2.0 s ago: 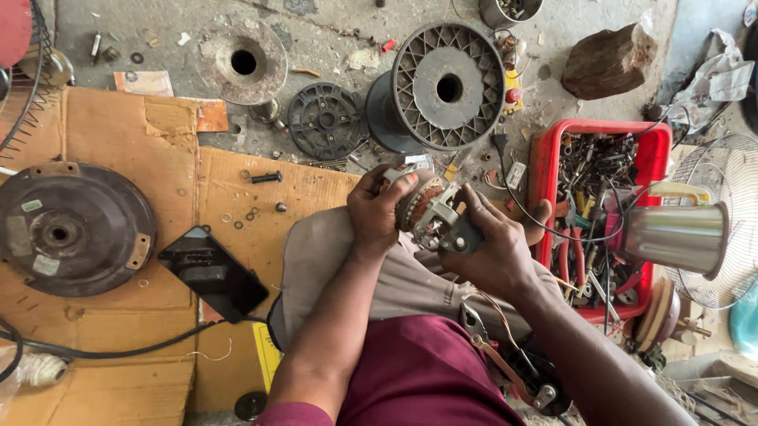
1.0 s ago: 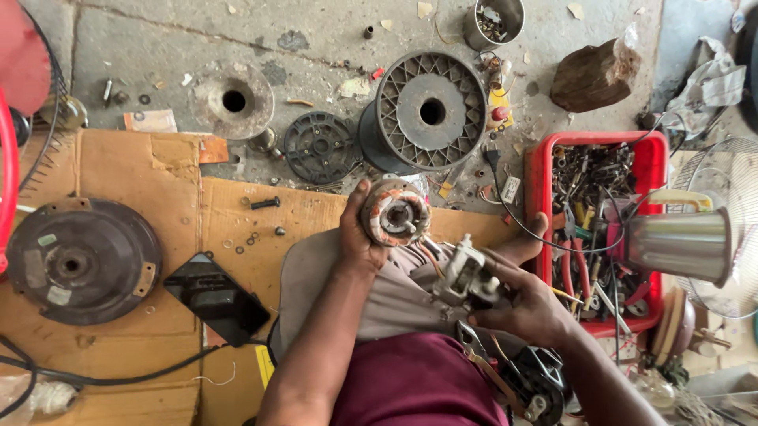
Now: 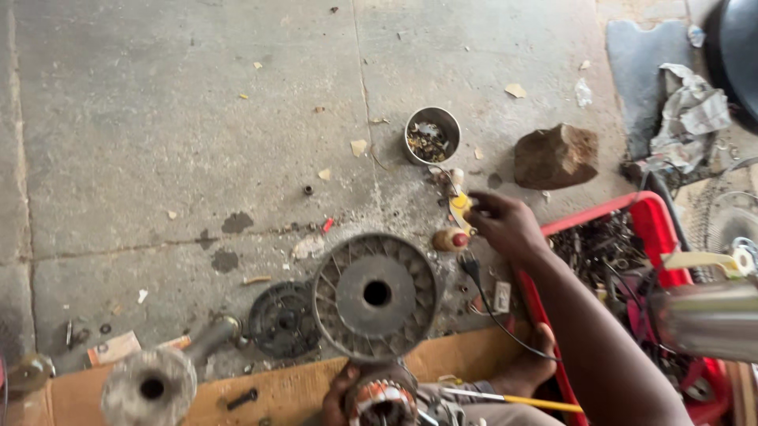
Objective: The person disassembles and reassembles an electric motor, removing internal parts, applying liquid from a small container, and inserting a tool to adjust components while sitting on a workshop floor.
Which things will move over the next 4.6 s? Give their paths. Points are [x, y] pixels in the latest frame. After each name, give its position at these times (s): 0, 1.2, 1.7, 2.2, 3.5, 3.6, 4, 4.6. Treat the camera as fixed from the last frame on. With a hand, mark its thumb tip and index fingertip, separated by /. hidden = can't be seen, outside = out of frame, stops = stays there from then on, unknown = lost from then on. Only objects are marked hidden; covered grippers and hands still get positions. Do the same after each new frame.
motor body with copper windings and shaft: [383, 400] outside outside outside outside outside outside outside
small steel cup of washers: [431, 136] [490, 363] [462, 346] stops
left hand: [349, 346]/[376, 336] [352, 398]/[385, 388] [348, 418]/[385, 408] [353, 413]/[391, 408] [357, 402]/[375, 386] [357, 402]/[376, 387] [358, 398]/[377, 385] [358, 394]/[381, 385]
right hand: [468, 218]/[470, 197] [512, 402]/[507, 389] [498, 367]/[490, 357] [483, 342]/[474, 331] [473, 352]/[476, 340] [472, 355]/[478, 341] [474, 354]/[478, 344] [482, 348]/[482, 342]

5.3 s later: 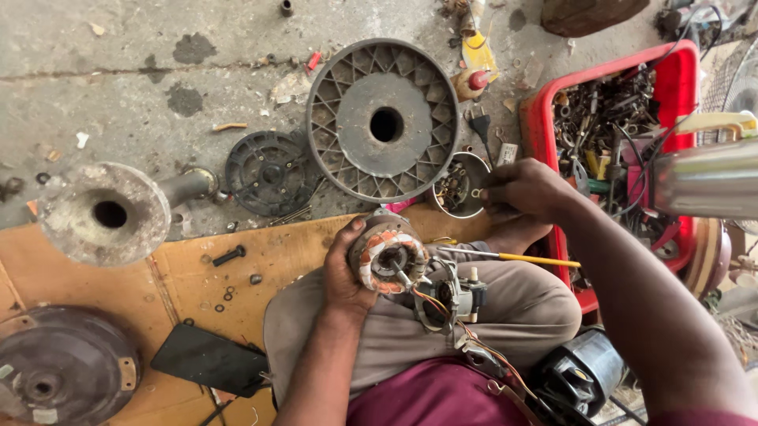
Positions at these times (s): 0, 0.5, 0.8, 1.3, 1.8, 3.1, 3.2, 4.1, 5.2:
small brass washer: [476, 193] [423, 283] [408, 283] [415, 282] [413, 285] [404, 277] stops
right hand: [492, 197]/[487, 190] [435, 284]/[427, 282] [422, 283]/[416, 279] [428, 287]/[420, 275] [425, 300]/[422, 283] [411, 296]/[405, 264] [422, 299]/[416, 263] [422, 283]/[409, 265] [431, 296]/[433, 275]

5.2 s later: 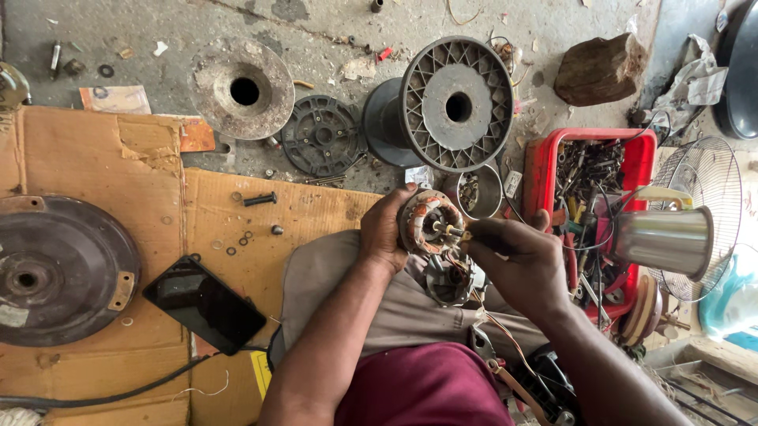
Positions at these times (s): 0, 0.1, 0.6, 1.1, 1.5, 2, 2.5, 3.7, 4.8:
motor body with copper windings and shaft: [430, 222] [429, 222] [427, 222] [425, 218] [423, 220] [423, 221] [409, 215] [404, 215] [418, 205]
motor end cover with gearbox: [454, 279] [454, 279] [454, 279] [454, 279] [454, 279] [454, 279] [458, 262] [471, 254] [470, 227]
small brass washer: [449, 231] [448, 231] [446, 229] [440, 222] [435, 225] [431, 228] [416, 222] hidden hidden
left hand: [409, 186]/[417, 190] [408, 186]/[416, 189] [406, 187]/[414, 187] [403, 183]/[411, 187] [402, 186]/[411, 187] [394, 187]/[409, 186] [375, 184]/[404, 183] [365, 189]/[403, 179] [392, 176]/[398, 171]
right hand: [468, 247]/[473, 228] [464, 246]/[467, 225] [498, 201]/[498, 185] [453, 240]/[452, 217] [439, 233]/[435, 218] [494, 230]/[479, 226] [490, 258]/[471, 233] [501, 254]/[495, 247] [480, 254]/[500, 222]

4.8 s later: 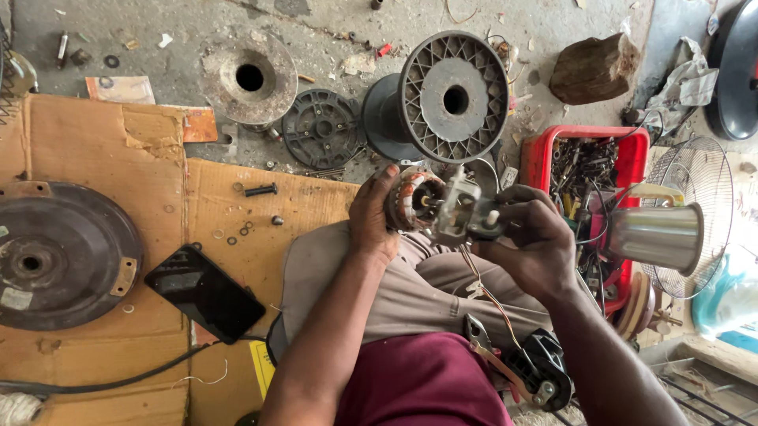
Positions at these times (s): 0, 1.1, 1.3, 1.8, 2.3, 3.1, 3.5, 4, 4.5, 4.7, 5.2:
motor body with copper windings and shaft: [415, 200] [425, 205] [423, 207] [420, 208] [417, 211] [416, 209] [415, 207] [417, 207] [424, 213] [425, 213] [418, 214]
motor end cover with gearbox: [467, 214] [472, 220] [456, 220] [442, 218] [438, 220] [435, 215] [429, 213] [437, 217] [448, 220] [447, 219] [432, 218]
left hand: [390, 171]/[395, 166] [412, 182]/[407, 172] [413, 183]/[408, 171] [406, 177]/[414, 173] [407, 177]/[415, 177] [410, 178]/[413, 177] [406, 173]/[413, 176] [394, 177]/[413, 186] [412, 190]/[417, 183] stops
right hand: [476, 247]/[494, 215] [494, 246]/[507, 218] [483, 245]/[495, 214] [459, 240]/[476, 168] [449, 238]/[461, 185] [447, 234]/[452, 182] [426, 236]/[432, 173] [443, 234]/[446, 176] [454, 244]/[457, 181] [455, 244]/[455, 185] [430, 240]/[444, 179]

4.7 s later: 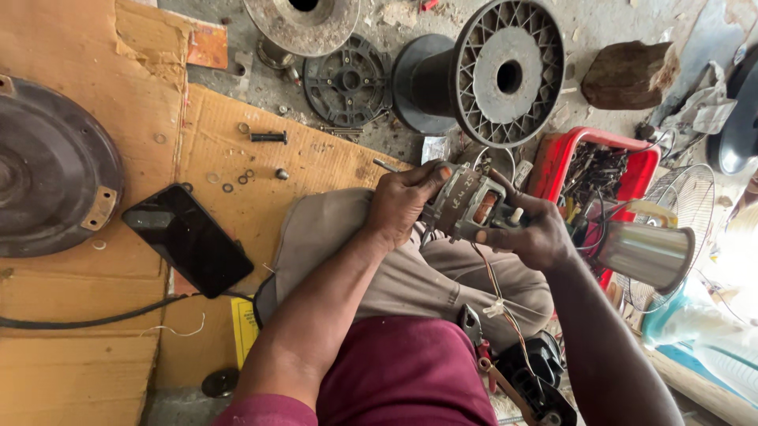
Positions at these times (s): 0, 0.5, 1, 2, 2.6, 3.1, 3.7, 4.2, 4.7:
motor body with copper windings and shaft: [454, 200] [446, 200] [462, 198] [518, 217] [551, 250] [557, 263] [565, 282] [597, 303] [528, 285]
motor end cover with gearbox: [494, 212] [476, 211] [495, 214] [555, 242] [565, 307] [571, 319] [567, 344] [600, 363] [526, 339]
left hand: [445, 172]/[451, 166] [446, 170]/[449, 165] [473, 194]/[447, 171] [565, 263]/[511, 173] [606, 306]/[556, 198] [590, 348]/[577, 209] [584, 358]/[602, 255] [595, 373]/[613, 261] [582, 320]/[582, 264]
right hand: [479, 239]/[490, 177] [455, 230]/[482, 169] [500, 220]/[478, 175] [530, 269]/[526, 196] [512, 339]/[586, 246] [507, 348]/[595, 261] [489, 355]/[601, 304] [612, 342]/[583, 261] [530, 290]/[486, 271]

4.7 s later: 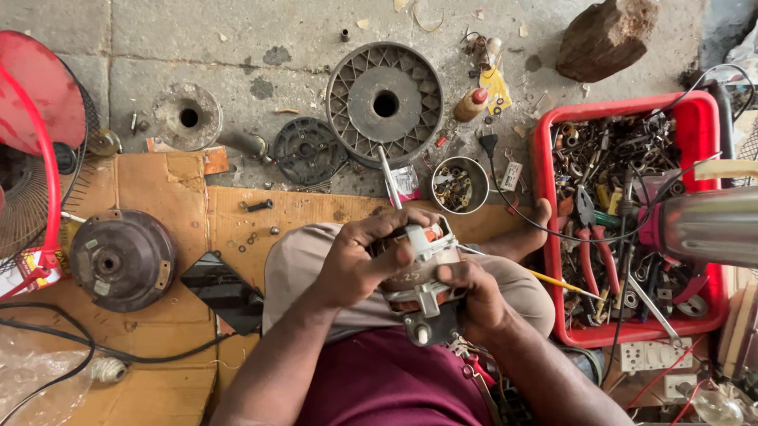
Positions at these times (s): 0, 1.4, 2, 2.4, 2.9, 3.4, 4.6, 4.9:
motor end cover with gearbox: [426, 315] [420, 312] [426, 307] [426, 307] [424, 311] [423, 312] [439, 312] [439, 323]
left hand: [415, 274]/[429, 226] [422, 255]/[425, 229] [375, 263]/[422, 213] [417, 249]/[426, 220] [418, 234]/[432, 228] [420, 262]/[427, 229] [444, 292]/[431, 204] [446, 327]/[426, 212]
right hand: [448, 270]/[416, 265] [449, 253]/[415, 252] [456, 240]/[410, 242] [456, 241]/[410, 243] [447, 250]/[411, 259] [448, 251]/[416, 251] [474, 242]/[441, 236] [472, 248]/[430, 244]

